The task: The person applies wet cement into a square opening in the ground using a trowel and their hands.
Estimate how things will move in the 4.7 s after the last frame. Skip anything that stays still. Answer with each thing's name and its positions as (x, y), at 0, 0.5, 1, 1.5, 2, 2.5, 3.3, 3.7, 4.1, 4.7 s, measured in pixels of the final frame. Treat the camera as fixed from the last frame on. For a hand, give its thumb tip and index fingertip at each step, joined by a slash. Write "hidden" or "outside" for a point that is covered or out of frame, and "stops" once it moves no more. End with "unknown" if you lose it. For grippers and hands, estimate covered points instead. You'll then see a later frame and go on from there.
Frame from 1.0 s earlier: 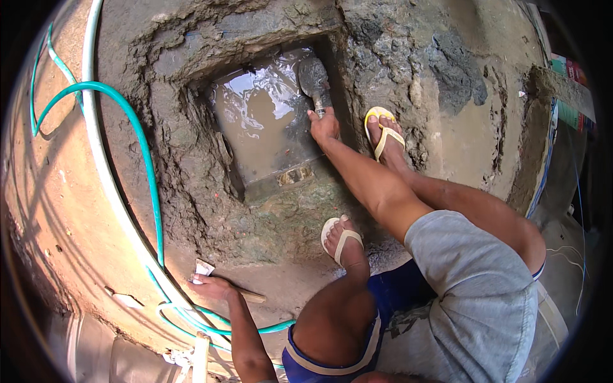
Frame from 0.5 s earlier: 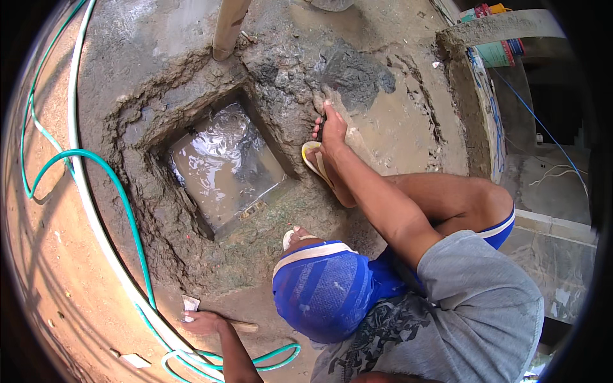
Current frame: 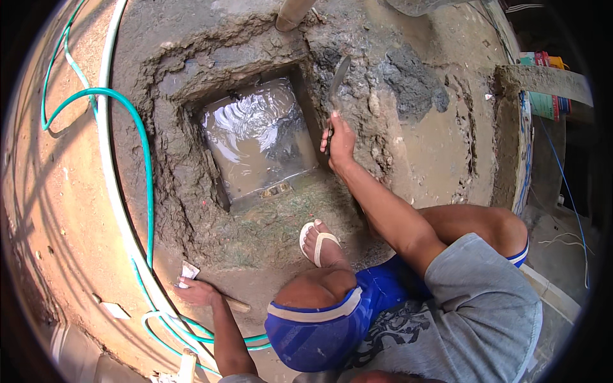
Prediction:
metal trowel: (335, 91) (258, 139) (269, 135) (282, 129) (295, 129) (298, 123) (340, 87) (271, 116) (271, 114) (279, 115)
right hand: (336, 114)/(329, 126) (261, 149)/(267, 156) (267, 148)/(274, 154) (279, 144)/(288, 149) (289, 148)/(302, 149) (296, 150)/(309, 150) (339, 113)/(330, 122) (271, 133)/(278, 138) (273, 130)/(282, 132) (282, 129)/(292, 130)

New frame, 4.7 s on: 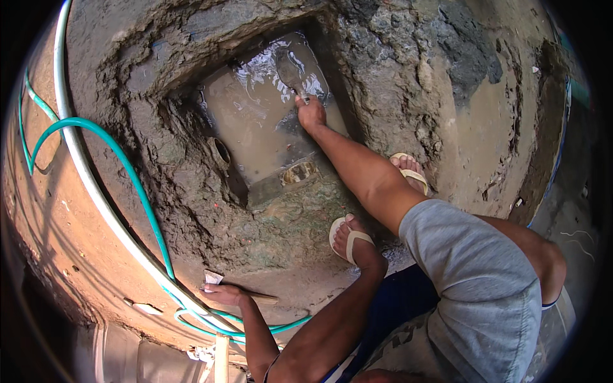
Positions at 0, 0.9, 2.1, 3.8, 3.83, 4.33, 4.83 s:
metal trowel: (290, 79) (309, 75) (275, 73) (291, 113) (287, 113) (265, 112) (259, 150)
right hand: (296, 98)/(309, 96) (309, 99)/(322, 98) (285, 89)/(299, 88) (303, 131)/(302, 140) (299, 134)/(298, 143) (289, 89)/(285, 91) (264, 125)/(264, 126)

